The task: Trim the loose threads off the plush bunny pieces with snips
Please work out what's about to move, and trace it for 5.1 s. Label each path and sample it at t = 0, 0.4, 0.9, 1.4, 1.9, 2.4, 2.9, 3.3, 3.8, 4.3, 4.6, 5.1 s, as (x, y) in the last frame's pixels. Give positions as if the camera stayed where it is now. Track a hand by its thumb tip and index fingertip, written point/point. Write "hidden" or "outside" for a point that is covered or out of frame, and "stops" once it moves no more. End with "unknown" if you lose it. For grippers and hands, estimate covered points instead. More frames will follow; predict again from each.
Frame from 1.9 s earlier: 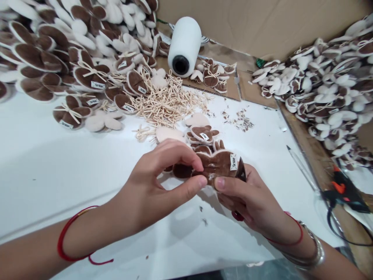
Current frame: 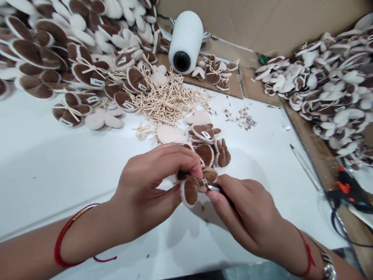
red-handled thread snips: (220, 192) (219, 190) (219, 195) (219, 193) (217, 193) (223, 194) (218, 193) (216, 191) (240, 171) (242, 182) (240, 186) (240, 182)
brown and cream plush bunny piece: (196, 184) (197, 186) (196, 189) (196, 189) (196, 190) (195, 186) (198, 187) (199, 186) (200, 184) (210, 166) (209, 171) (209, 173)
left hand: (198, 174)/(201, 185) (198, 173)/(201, 184) (198, 180)/(201, 191) (201, 182)/(201, 191) (198, 185)/(201, 193) (197, 181)/(199, 190) (192, 175)/(198, 187) (195, 175)/(205, 188) (202, 184)/(205, 185) (211, 188)/(199, 189) (210, 187)/(216, 193) (212, 190)/(208, 194)
right hand: (211, 193)/(209, 204) (210, 194)/(210, 202) (210, 196)/(217, 214) (210, 197)/(216, 212) (211, 199)/(209, 209) (216, 196)/(207, 201) (210, 196)/(214, 210) (210, 196)/(212, 207) (218, 171)/(228, 187) (214, 177)/(232, 193) (212, 182)/(228, 198) (215, 178)/(240, 196)

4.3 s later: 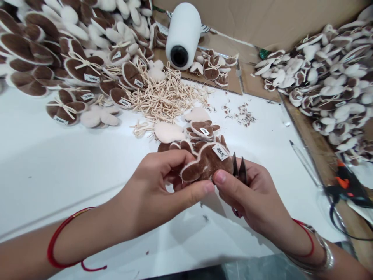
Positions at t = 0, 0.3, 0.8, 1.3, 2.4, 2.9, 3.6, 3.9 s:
red-handled thread snips: (240, 179) (238, 182) (238, 179) (232, 184) (214, 181) (211, 180) stops
brown and cream plush bunny piece: (208, 163) (206, 168) (207, 169) (207, 181) (195, 186) stops
left hand: (209, 185)/(197, 186) (208, 184)/(214, 190) (210, 187)/(205, 191) (199, 187)/(217, 184) (199, 182)/(200, 179) (198, 180)/(202, 177) (200, 178)/(204, 177) (196, 179)/(207, 179)
right hand: (211, 174)/(230, 189) (209, 179)/(226, 195) (213, 175)/(238, 193) (208, 186)/(224, 202) (209, 187)/(214, 197) (209, 184)/(215, 199) (209, 187)/(214, 198) (210, 187)/(214, 202)

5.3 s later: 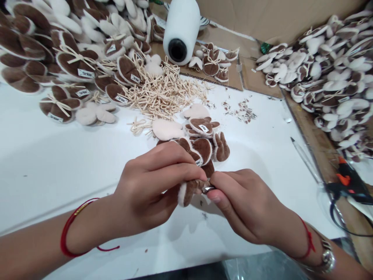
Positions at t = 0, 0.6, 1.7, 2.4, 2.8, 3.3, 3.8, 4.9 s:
red-handled thread snips: (209, 189) (231, 174) (251, 170) (282, 128) (294, 111) (308, 92) (226, 183) (275, 208)
brown and cream plush bunny piece: (190, 191) (198, 182) (208, 139) stops
brown and cream plush bunny piece: hidden hidden hidden hidden hidden hidden (202, 172) (238, 185)
small cream ribbon bow: hidden hidden hidden hidden hidden hidden (197, 161) (222, 159)
left hand: (192, 177)/(207, 182) (201, 188)/(212, 170) (176, 144)/(168, 158) (209, 210)/(207, 202) unknown
right hand: (210, 192)/(210, 206) (207, 172)/(217, 192) (228, 146)/(224, 168) (248, 107)/(243, 116) unknown

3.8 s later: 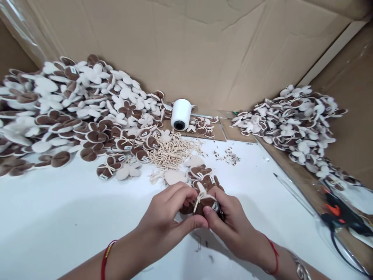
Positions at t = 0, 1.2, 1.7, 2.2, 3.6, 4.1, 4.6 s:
red-handled thread snips: (220, 212) (236, 215) (251, 220) (265, 224) (219, 221) (233, 210) (226, 218)
brown and cream plush bunny piece: (204, 205) (220, 207) (236, 200) (250, 193) (201, 212) (197, 206) (201, 203)
small cream ribbon bow: (200, 198) (211, 193) hidden hidden hidden hidden hidden
left hand: (208, 217)/(196, 207) (215, 208)/(201, 229) unknown
right hand: (200, 211)/(206, 215) (212, 237)/(222, 230) (231, 264)/outside (240, 195)/(256, 213) (205, 215)/(211, 243) (224, 185)/(224, 227) (215, 198)/(210, 234)

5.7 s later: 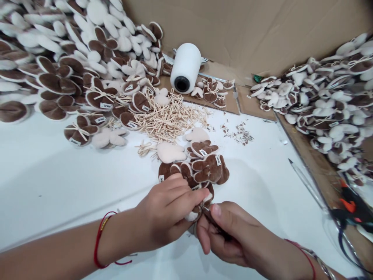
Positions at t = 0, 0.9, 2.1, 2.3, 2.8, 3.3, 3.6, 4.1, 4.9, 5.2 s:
red-handled thread snips: (218, 226) (244, 199) (235, 205) (232, 203) (239, 200) (237, 201) (238, 201) (234, 207) (249, 195) (240, 222)
brown and cream plush bunny piece: (200, 204) (194, 195) (198, 189) (204, 199) (201, 193) (206, 200) (207, 200) (199, 201) (200, 201) (197, 199)
left hand: (199, 209)/(213, 195) (196, 206)/(204, 179) (197, 195)/(192, 176) (200, 204)/(201, 184) (189, 185)/(188, 179) (195, 192)/(202, 189) (195, 194)/(205, 178) (206, 208)/(201, 181) (203, 204)/(197, 211) (190, 199)/(189, 214)
right hand: (206, 204)/(205, 257) (237, 180)/(223, 200) (204, 201)/(217, 213) (198, 211)/(225, 214) (213, 184)/(212, 198) (205, 203)/(223, 208) (211, 196)/(219, 205) (209, 206)/(207, 212) (228, 187)/(228, 198) (223, 205)/(210, 233)

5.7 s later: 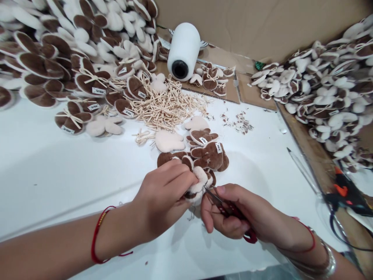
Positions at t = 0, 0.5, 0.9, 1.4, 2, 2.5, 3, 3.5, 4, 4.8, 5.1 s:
red-handled thread snips: (230, 210) (228, 207) (229, 204) (228, 204) (228, 203) (229, 203) (242, 180) (244, 180) (243, 176) (236, 188) (239, 188)
brown and cream plush bunny piece: (199, 184) (199, 184) (199, 183) (199, 184) (198, 184) (198, 182) (201, 182) (206, 171) (207, 171) (205, 182) (229, 189)
left hand: (185, 187)/(191, 197) (188, 185)/(193, 194) (188, 183)/(194, 193) (189, 181)/(193, 194) (190, 182)/(192, 195) (190, 180)/(192, 193) (200, 183)/(197, 189) (197, 176)/(193, 169) (195, 172)/(194, 188) (196, 165)/(194, 182) (181, 144)/(179, 163)
right hand: (210, 189)/(212, 233) (210, 187)/(215, 227) (212, 185)/(222, 218) (215, 184)/(224, 216) (215, 182)/(225, 214) (209, 183)/(225, 209) (215, 181)/(215, 173) (211, 176)/(219, 181) (213, 169)/(220, 172) (212, 186)/(217, 189) (222, 181)/(219, 183)

